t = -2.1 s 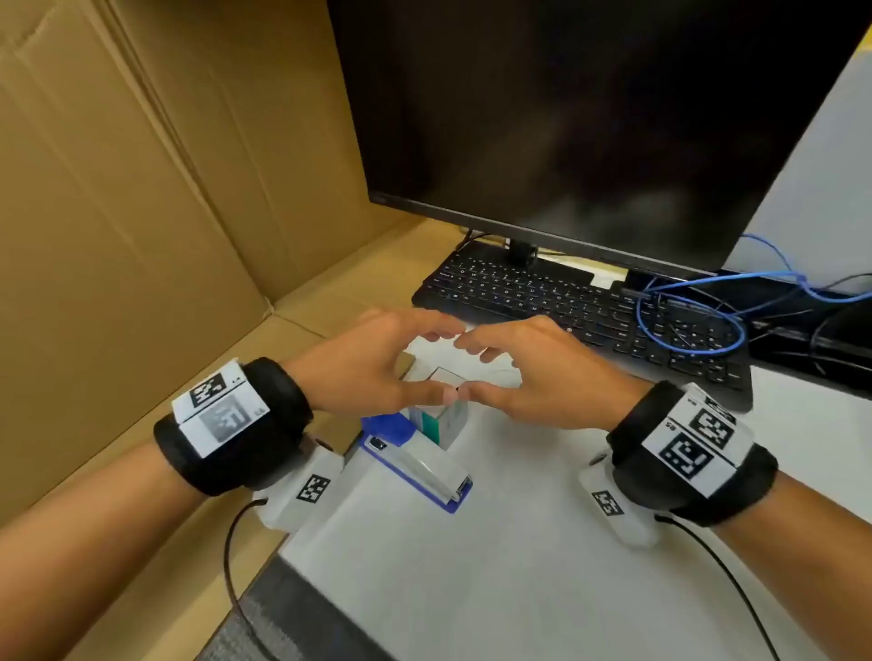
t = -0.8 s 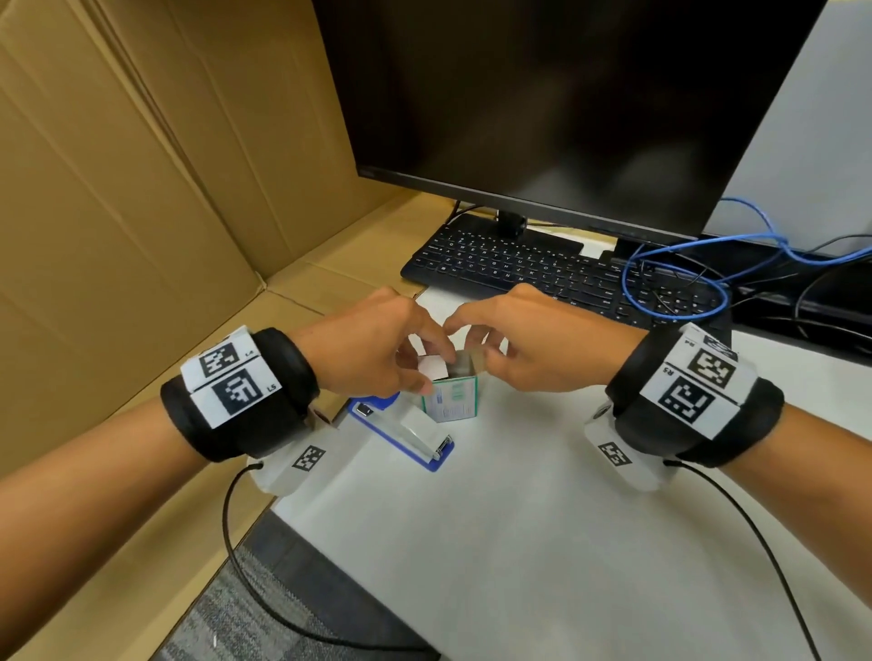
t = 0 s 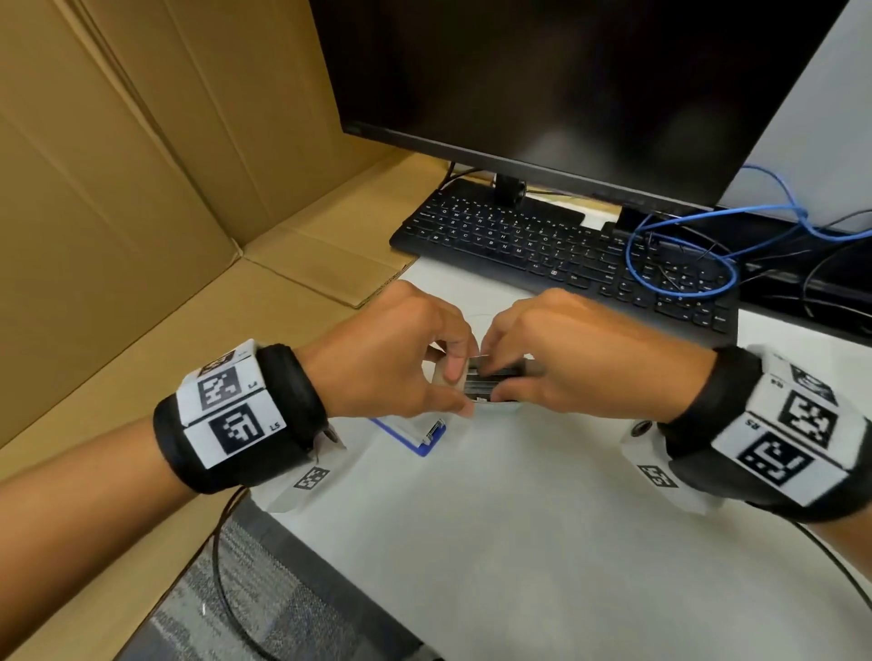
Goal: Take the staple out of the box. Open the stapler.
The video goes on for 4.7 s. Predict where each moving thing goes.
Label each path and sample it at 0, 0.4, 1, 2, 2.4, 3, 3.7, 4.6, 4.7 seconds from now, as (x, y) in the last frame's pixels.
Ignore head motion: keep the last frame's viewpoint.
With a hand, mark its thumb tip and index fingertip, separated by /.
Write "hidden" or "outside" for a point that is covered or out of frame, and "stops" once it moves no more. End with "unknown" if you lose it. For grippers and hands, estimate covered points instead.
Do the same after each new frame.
small white and teal staple box: (488, 387) (487, 389) (492, 387) (504, 383) (504, 383) (504, 383) (498, 382) (442, 343) (447, 342)
silver strip of staples: hidden hidden hidden (506, 334) (465, 301) (492, 334) (543, 311) (520, 346) (519, 353)
left hand: (480, 410)/(451, 383) (483, 406)/(448, 383) (483, 398)/(445, 380) (498, 319)/(509, 315) (447, 264)/(455, 290) (486, 298)/(488, 318) (491, 378)/(492, 350) (416, 354)/(424, 324) (394, 422)/(417, 378)
right hand: (484, 395)/(483, 389) (488, 392)/(492, 385) (501, 384)/(501, 392) (504, 329)/(502, 335) (520, 295)/(547, 293) (519, 321)/(514, 329) (516, 345)/(509, 300) (493, 376)/(484, 329) (494, 383)/(486, 340)

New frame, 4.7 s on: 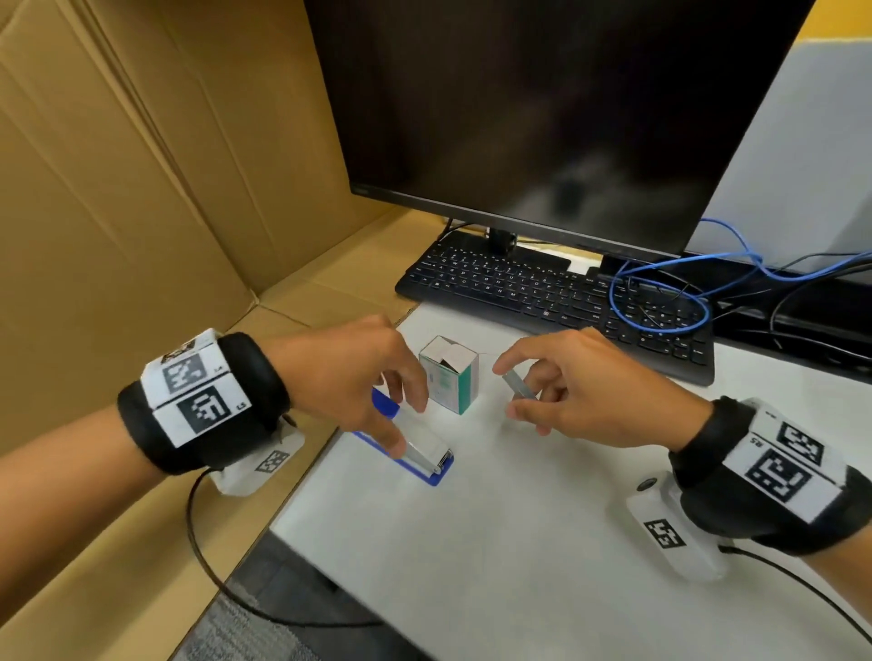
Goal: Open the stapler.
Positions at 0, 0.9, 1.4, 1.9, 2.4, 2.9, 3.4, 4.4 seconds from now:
silver strip of staples: (519, 386) (634, 440) (702, 475) hidden hidden hidden hidden hidden
blue and white stapler: (406, 439) (554, 534) (614, 507) (616, 509) (613, 506) (602, 508) (597, 507) (581, 501)
left hand: (409, 451)/(428, 411) (534, 526)/(576, 495) (617, 491)/(602, 465) (611, 472)/(590, 452) (603, 464)/(629, 427) (573, 448)/(584, 411) (544, 445)/(554, 398) (468, 481)/(447, 462)
right hand: (498, 413)/(489, 375) (623, 447)/(602, 453) (679, 490)/(647, 495) (632, 504)/(634, 487) (632, 510)/(620, 495) (621, 511)/(622, 505) (618, 515)/(626, 507) (625, 508)/(634, 509)

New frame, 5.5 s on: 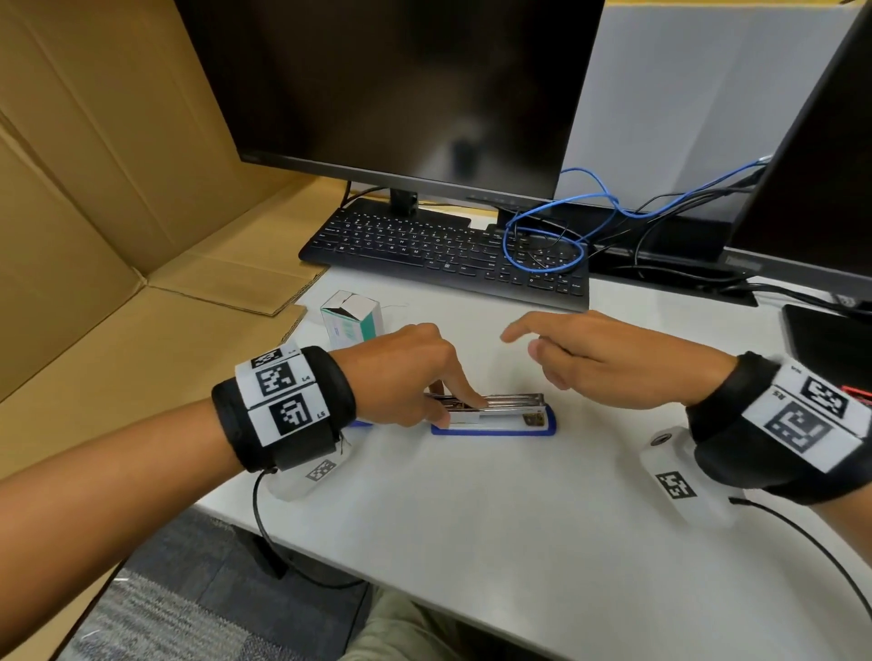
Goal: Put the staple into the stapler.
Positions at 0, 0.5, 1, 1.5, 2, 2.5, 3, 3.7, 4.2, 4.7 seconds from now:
silver strip of staples: hidden (540, 356) (522, 375) (506, 377) (508, 373) (495, 370) (497, 400) (506, 400) (511, 397) (498, 401)
left hand: (450, 419)/(485, 397) (453, 419)/(484, 397) (453, 419)/(482, 399) (451, 419)/(484, 395) (485, 385)/(487, 344) (494, 378)/(493, 363) (464, 413)/(474, 381) (463, 411)/(490, 388) (459, 407)/(485, 395) (460, 415)/(490, 364)
right hand: (529, 341)/(498, 343) (526, 358)/(497, 333) (504, 385)/(501, 377) (506, 371)/(488, 369) (522, 373)/(502, 355) (505, 383)/(497, 372) (511, 401)/(509, 395) (507, 404)/(509, 397) (497, 415)/(490, 398) (527, 409)/(511, 405)

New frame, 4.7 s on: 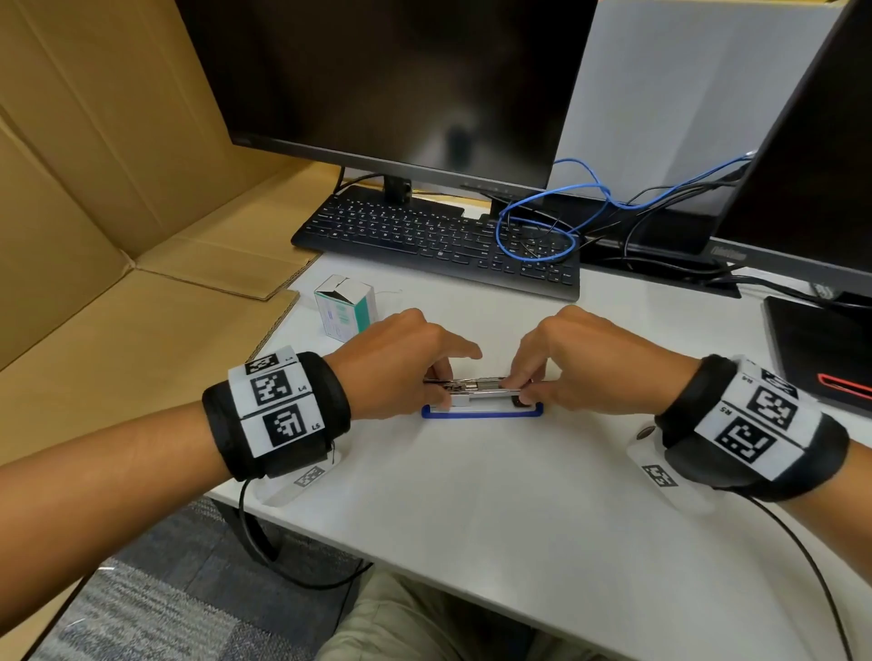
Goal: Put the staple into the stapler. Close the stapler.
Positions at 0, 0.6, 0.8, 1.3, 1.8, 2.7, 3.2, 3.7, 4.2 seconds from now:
small white and teal staple box: (346, 307) (346, 307) (346, 307) (346, 307) (346, 307) (346, 307) (332, 285) (332, 304) (333, 301)
blue and white stapler: (480, 401) (469, 396) (473, 397) (484, 392) (492, 391) (457, 403) (369, 394) (337, 363) (342, 353)
left hand: (453, 397)/(482, 349) (387, 378)/(377, 369) (411, 375)/(413, 348) (481, 374)/(475, 341) (491, 382)/(495, 358) (456, 403)/(474, 375) (353, 384)/(385, 364) (321, 357)/(352, 331) (331, 346)/(359, 322)
right hand: (518, 392)/(503, 388) (523, 387)/(511, 390) (525, 386)/(511, 389) (525, 387)/(507, 388) (535, 396)/(555, 391) (487, 376)/(486, 360) (355, 299)/(353, 281) (336, 291)/(340, 294) (334, 292)/(338, 291)

